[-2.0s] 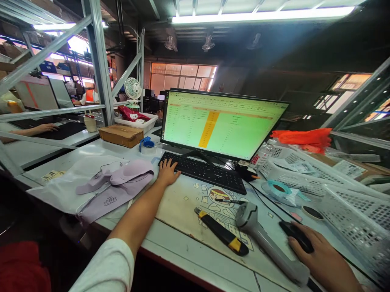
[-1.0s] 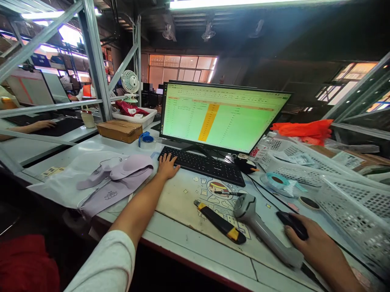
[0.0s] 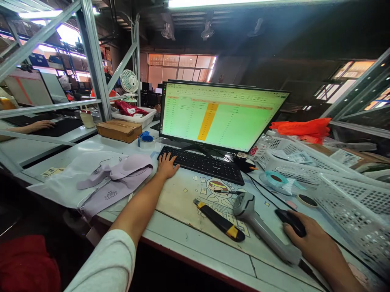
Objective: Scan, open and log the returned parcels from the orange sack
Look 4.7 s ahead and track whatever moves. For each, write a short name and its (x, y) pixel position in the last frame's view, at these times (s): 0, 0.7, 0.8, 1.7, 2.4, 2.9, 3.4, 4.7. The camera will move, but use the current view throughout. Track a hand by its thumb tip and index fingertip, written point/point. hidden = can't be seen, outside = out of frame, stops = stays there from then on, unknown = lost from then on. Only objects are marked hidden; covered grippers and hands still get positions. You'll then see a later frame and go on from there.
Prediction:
lilac bra: (119, 180) (119, 180) (119, 180) (119, 180) (119, 180) (119, 180) (119, 180) (119, 158)
black computer mouse: (291, 222) (292, 222) (292, 222) hidden (291, 222) (292, 223) (293, 223) (318, 251)

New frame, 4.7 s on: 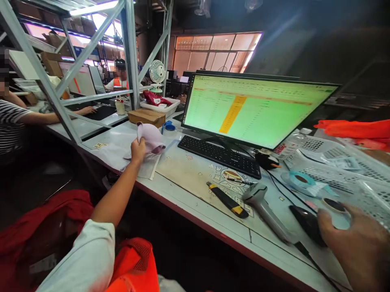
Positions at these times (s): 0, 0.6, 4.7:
lilac bra: (149, 140) (185, 180) hidden
left hand: (144, 138)/(147, 140) (179, 159)/(176, 164) (180, 191)/(181, 187)

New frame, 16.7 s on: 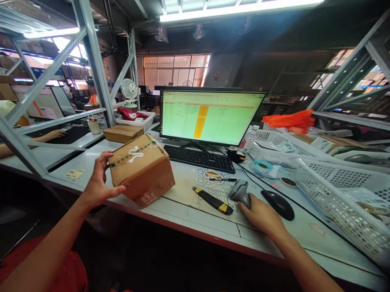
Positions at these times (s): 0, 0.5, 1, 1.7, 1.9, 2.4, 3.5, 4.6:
black and yellow utility knife: (213, 201) (213, 201) (213, 201) (194, 179) (189, 181) (179, 203) (188, 184) (187, 174)
taped cardboard parcel with white lettering: (142, 170) (122, 178) (117, 171) (148, 172) (148, 173) (148, 170) (153, 171) (150, 169)
left hand: (127, 185)/(112, 155) (151, 165)/(152, 147) (108, 148)/(103, 149) (137, 147)/(142, 148) (136, 146)/(140, 147) (135, 147)/(139, 149) (142, 155)/(139, 147) (140, 155)/(138, 147)
right hand: (242, 201)/(249, 196) (217, 170)/(216, 167) (207, 168)/(208, 164) (184, 165)/(183, 167) (178, 164)/(175, 163) (166, 181)/(171, 166) (175, 168)/(174, 165) (175, 159)/(175, 159)

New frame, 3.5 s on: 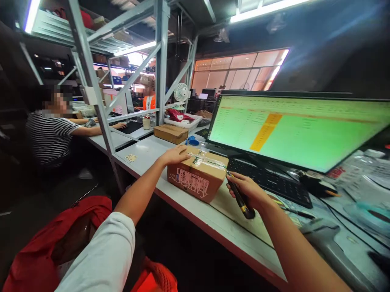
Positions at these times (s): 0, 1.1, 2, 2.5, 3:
black and yellow utility knife: (240, 197) (240, 186) (262, 178) (184, 151) (199, 160)
left hand: (189, 155)/(187, 148) (188, 155)/(185, 147) (199, 163)/(197, 158) (208, 182)/(201, 169) (207, 180)/(200, 169)
right hand: (223, 176)/(221, 173) (226, 167)/(225, 167) (250, 176)/(248, 168) (187, 153)/(187, 154) (201, 164)/(204, 163)

